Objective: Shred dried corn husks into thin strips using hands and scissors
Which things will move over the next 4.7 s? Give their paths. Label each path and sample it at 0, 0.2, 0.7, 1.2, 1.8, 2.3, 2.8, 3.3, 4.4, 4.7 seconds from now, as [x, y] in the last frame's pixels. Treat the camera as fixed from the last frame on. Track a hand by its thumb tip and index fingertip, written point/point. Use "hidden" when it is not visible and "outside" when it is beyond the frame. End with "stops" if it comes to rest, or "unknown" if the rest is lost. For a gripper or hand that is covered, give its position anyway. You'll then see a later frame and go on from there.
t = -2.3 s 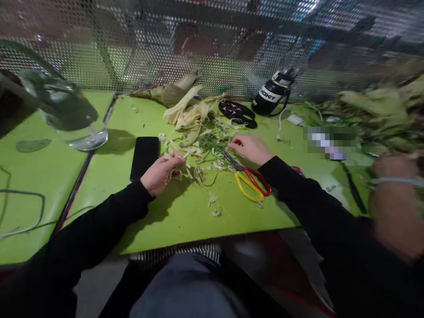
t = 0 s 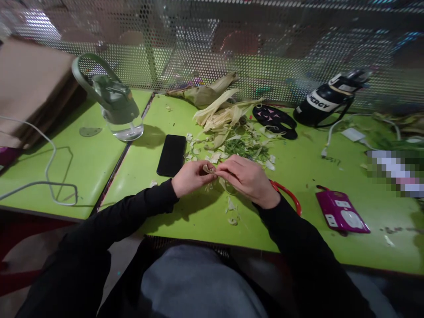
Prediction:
small tied corn husk bundle: [214, 173] [217, 178] [219, 170] [210, 164] [223, 176] [211, 167] [216, 174] [215, 167] [215, 174] [213, 167]
left hand: [218, 176]/[213, 175] [222, 184]/[216, 183] [224, 170]/[219, 161] [212, 158]/[210, 157] [224, 183]/[229, 170] [214, 160]/[213, 159] [213, 177]/[219, 160] [218, 162]/[216, 161] [216, 170]/[215, 169] [213, 167]/[215, 167]
right hand: [217, 172]/[217, 173] [217, 172]/[219, 176] [221, 165]/[223, 164] [218, 173]/[216, 176] [222, 168]/[223, 171] [219, 172]/[217, 173] [218, 169]/[219, 172] [223, 167]/[221, 170] [220, 171]/[215, 169] [223, 168]/[224, 172]

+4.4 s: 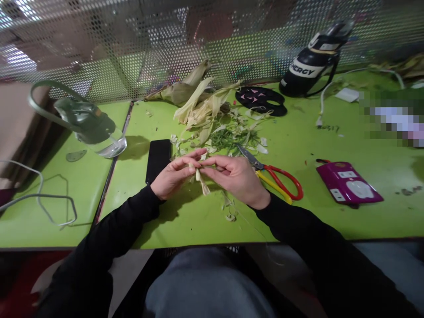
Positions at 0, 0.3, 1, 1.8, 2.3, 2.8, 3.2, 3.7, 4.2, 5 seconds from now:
small tied corn husk bundle: [197, 173] [196, 166] [197, 195] [200, 194] [197, 195] stops
left hand: [197, 169]/[197, 168] [195, 167]/[198, 166] [192, 206]/[196, 207] [192, 198]/[194, 190] [194, 197]/[197, 192] [194, 195]/[195, 195] [193, 198]/[196, 199] [192, 199]/[197, 199] [192, 199]/[197, 199] [196, 200]/[197, 200]
right hand: [201, 170]/[197, 168] [204, 166]/[207, 169] [206, 197]/[207, 201] [204, 180]/[208, 177] [200, 199]/[201, 198] [198, 200]/[199, 199] [199, 195]/[200, 195] [209, 199]/[207, 202] [206, 203]/[202, 202] [200, 199]/[202, 200]

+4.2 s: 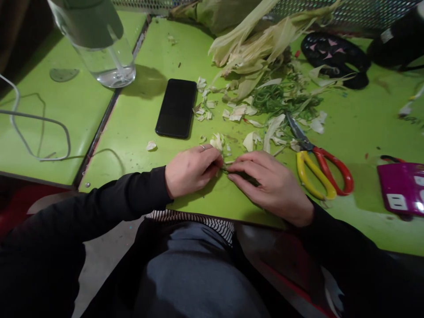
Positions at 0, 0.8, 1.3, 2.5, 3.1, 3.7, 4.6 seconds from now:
small tied corn husk bundle: [224, 165] [223, 163] [222, 162] [227, 160] [224, 162] [224, 162] [226, 154]
left hand: [214, 165]/[218, 166] [219, 167]/[219, 168] [219, 163]/[216, 169] [220, 161]/[223, 161] [218, 167]/[220, 167] [223, 163]/[220, 164] [219, 154]/[216, 156]
right hand: [232, 173]/[225, 172] [228, 166]/[227, 169] [223, 169]/[226, 167] [229, 166]/[228, 167] [228, 164]/[228, 167] [228, 162]/[229, 166] [231, 165]/[232, 169]

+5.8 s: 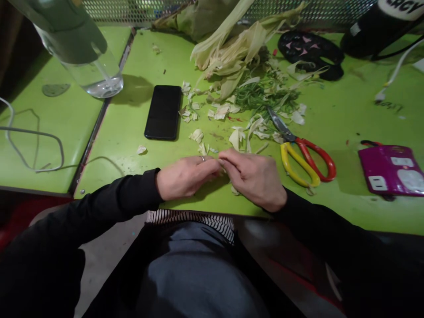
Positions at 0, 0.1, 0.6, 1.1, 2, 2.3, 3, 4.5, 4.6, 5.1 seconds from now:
small tied corn husk bundle: [220, 166] [218, 165] [211, 166] [210, 159] [229, 123] [227, 132] [224, 134] [226, 145] [222, 143] [230, 130]
left hand: [211, 172]/[213, 176] [211, 170]/[212, 173] [214, 155]/[204, 145] [196, 157]/[206, 148] [229, 126]/[223, 123] [228, 125]/[221, 129] [227, 125]/[220, 126] [224, 131]/[218, 138] [221, 130]/[214, 135] [218, 132]/[216, 118]
right hand: [221, 160]/[218, 160] [221, 159]/[219, 160] [219, 162]/[221, 166] [222, 157]/[222, 159] [231, 122]/[231, 116] [230, 126]/[228, 126] [228, 129]/[228, 135] [232, 128]/[234, 139] [225, 129]/[229, 139] [248, 102]/[253, 107]

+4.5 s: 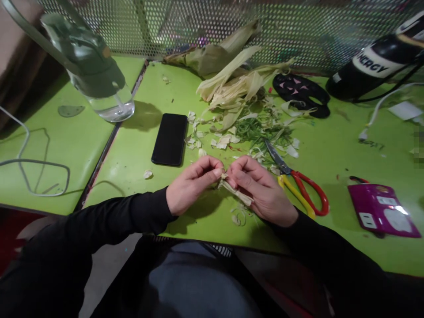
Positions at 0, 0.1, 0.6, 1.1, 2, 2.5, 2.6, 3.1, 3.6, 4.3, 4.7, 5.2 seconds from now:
small tied corn husk bundle: [227, 183] [224, 179] [230, 166] [223, 165] [216, 159] [215, 158] [215, 157] [215, 158] [217, 163] [216, 163] [215, 163] [212, 149]
red and yellow handled scissors: [293, 179] [293, 179] [293, 179] [293, 179] [291, 179] [313, 184] [285, 177] [274, 176] [270, 178] [270, 185] [270, 186] [278, 176]
left hand: [226, 170]/[220, 174] [223, 166]/[216, 169] [220, 166]/[218, 153] [225, 168]/[218, 162] [216, 151]/[212, 155] [215, 152]/[212, 155] [215, 152]/[211, 154] [218, 154]/[213, 154] [220, 158]/[219, 157] [218, 160]/[220, 159] [219, 161]/[220, 159] [214, 148]/[212, 145]
right hand: [233, 170]/[234, 177] [226, 168]/[229, 174] [247, 147]/[251, 149] [228, 166]/[228, 173] [297, 196]/[308, 194] [289, 201]/[295, 185] [277, 197]/[288, 179] [265, 199]/[273, 170] [259, 207]/[263, 177] [261, 201]/[262, 188] [262, 199]/[264, 192] [277, 192]/[263, 184]

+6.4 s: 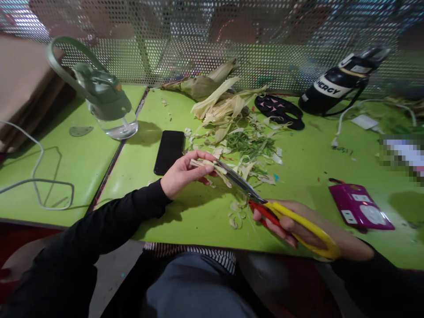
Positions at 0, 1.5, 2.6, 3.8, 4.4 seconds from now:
small tied corn husk bundle: [212, 168] [204, 161] [205, 163] [211, 170] [210, 170]
red and yellow handled scissors: [265, 207] [250, 200] [241, 198] [276, 197] [275, 198]
left hand: [215, 167]/[213, 161] [206, 155]/[199, 151] [209, 159]/[203, 157] [216, 174]/[210, 172] [216, 169]/[207, 171]
right hand: [275, 221]/[253, 219] [240, 213]/[237, 202] [230, 209]/[235, 208] [266, 212]/[265, 189] [273, 205]/[266, 191]

